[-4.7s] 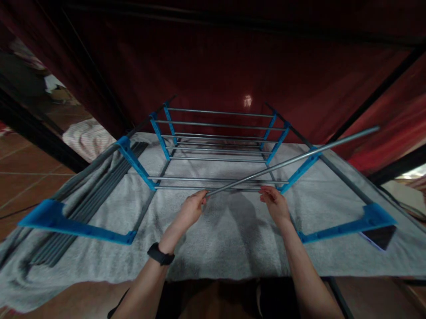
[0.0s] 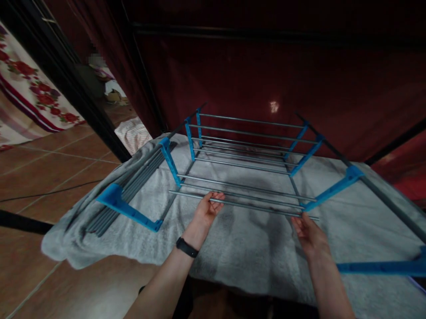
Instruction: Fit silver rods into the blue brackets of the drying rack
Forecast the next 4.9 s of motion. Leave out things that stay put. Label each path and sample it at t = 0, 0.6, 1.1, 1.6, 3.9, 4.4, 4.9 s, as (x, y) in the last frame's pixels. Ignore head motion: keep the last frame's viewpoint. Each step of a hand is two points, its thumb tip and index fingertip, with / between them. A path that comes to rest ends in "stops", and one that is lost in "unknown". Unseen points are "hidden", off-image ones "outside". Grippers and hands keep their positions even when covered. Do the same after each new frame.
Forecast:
silver metal rod: (241, 205) (238, 205) (234, 205) (237, 204) (253, 209) (249, 207) (237, 206)
left hand: (214, 194)/(215, 195) (222, 202)/(220, 193) (230, 203)/(228, 196) (231, 201)/(229, 196) (203, 192)/(201, 190) (214, 193)/(213, 192) (224, 197)/(222, 194)

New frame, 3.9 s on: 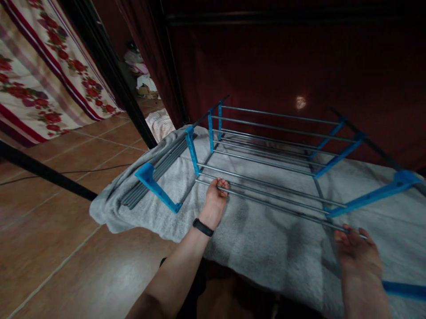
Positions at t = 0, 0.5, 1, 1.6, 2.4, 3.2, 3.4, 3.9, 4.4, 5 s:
silver metal rod: (270, 205) (265, 202) (252, 199) (241, 195) (234, 190) (231, 190) (231, 190) (230, 191) (231, 190) (227, 189)
left hand: (219, 181)/(218, 180) (231, 184)/(229, 182) (240, 189)/(239, 186) (251, 192)/(251, 191) (262, 198)/(260, 196) (265, 202)/(260, 198) (266, 202)/(261, 199) (265, 201)/(260, 198) (266, 201)/(261, 197) (273, 206)/(268, 202)

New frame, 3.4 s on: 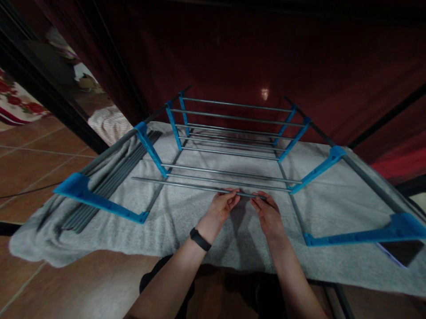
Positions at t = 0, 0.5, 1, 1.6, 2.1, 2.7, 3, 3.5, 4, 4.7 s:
silver metal rod: (202, 188) (201, 189) (201, 187) (197, 188) (196, 186) (211, 188) (222, 189) (237, 192) (240, 189) (246, 191)
left hand: (237, 193)/(232, 191) (236, 193)/(231, 190) (237, 192)/(232, 189) (243, 195)/(238, 193) (249, 197)/(244, 195) (222, 186)/(222, 188) (206, 184)/(210, 184) (182, 182)/(188, 180) (187, 180)/(190, 179) (175, 179)/(181, 176)
right hand: (257, 197)/(260, 194) (260, 195)/(262, 195) (261, 195)/(263, 196) (255, 197)/(257, 196) (253, 196)/(254, 199) (269, 194)/(271, 198) (288, 194)/(290, 200) (310, 204)/(312, 205) (295, 200)/(296, 198) (296, 200)/(298, 199)

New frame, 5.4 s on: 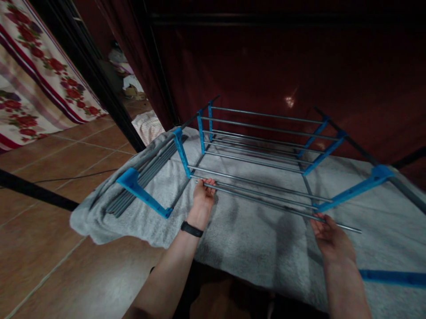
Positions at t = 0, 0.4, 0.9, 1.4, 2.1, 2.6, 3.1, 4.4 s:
silver metal rod: (270, 203) (270, 203) (265, 202) (254, 201) (241, 196) (241, 195) (238, 195) (232, 193)
left hand: (202, 181)/(205, 181) (206, 179)/(209, 179) (218, 183)/(218, 181) (230, 187)/(231, 187) (232, 188)/(231, 187) (237, 191)/(234, 188) (238, 193)/(235, 189) (241, 194)/(237, 189)
right hand: (324, 219)/(326, 218) (324, 217)/(327, 219) (317, 214)/(319, 215) (304, 209)/(306, 213) (297, 209)/(299, 211) (297, 207)/(299, 214) (292, 209)/(297, 210) (299, 209)/(303, 210)

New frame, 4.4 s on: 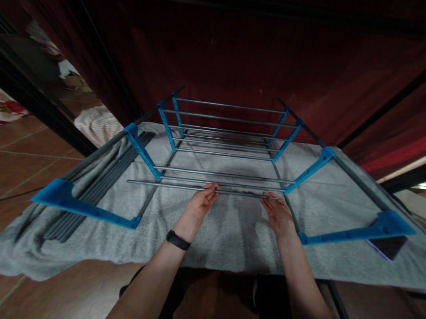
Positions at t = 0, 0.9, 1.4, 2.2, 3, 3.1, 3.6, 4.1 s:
silver metal rod: (206, 190) (201, 190) (199, 190) (196, 190) (191, 191) stops
left hand: (215, 189)/(211, 186) (220, 193)/(216, 188) (223, 195)/(219, 190) (231, 200)/(226, 195) (234, 201)/(231, 200) (234, 201)/(231, 200) (235, 201)/(232, 200) (239, 205)/(235, 203)
right hand: (269, 195)/(272, 196) (260, 197)/(262, 195) (255, 200)/(258, 197) (247, 201)/(247, 201) (243, 204)/(243, 204) (242, 206)/(243, 206) (241, 203)/(242, 210) (237, 207)/(239, 207)

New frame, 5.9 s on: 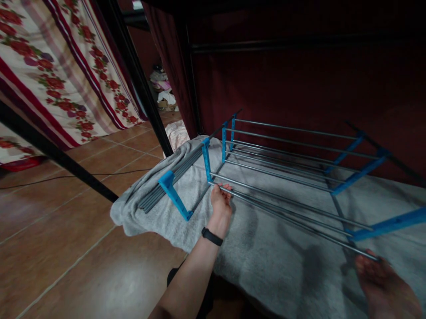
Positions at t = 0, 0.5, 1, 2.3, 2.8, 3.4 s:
silver metal rod: (280, 215) (282, 215) (291, 216) (360, 216) (292, 213) (292, 218)
left hand: (216, 185)/(221, 186) (228, 186)/(228, 189) (250, 193)/(248, 196) (294, 217)/(304, 210) (270, 215)/(278, 211) (251, 208)/(254, 210)

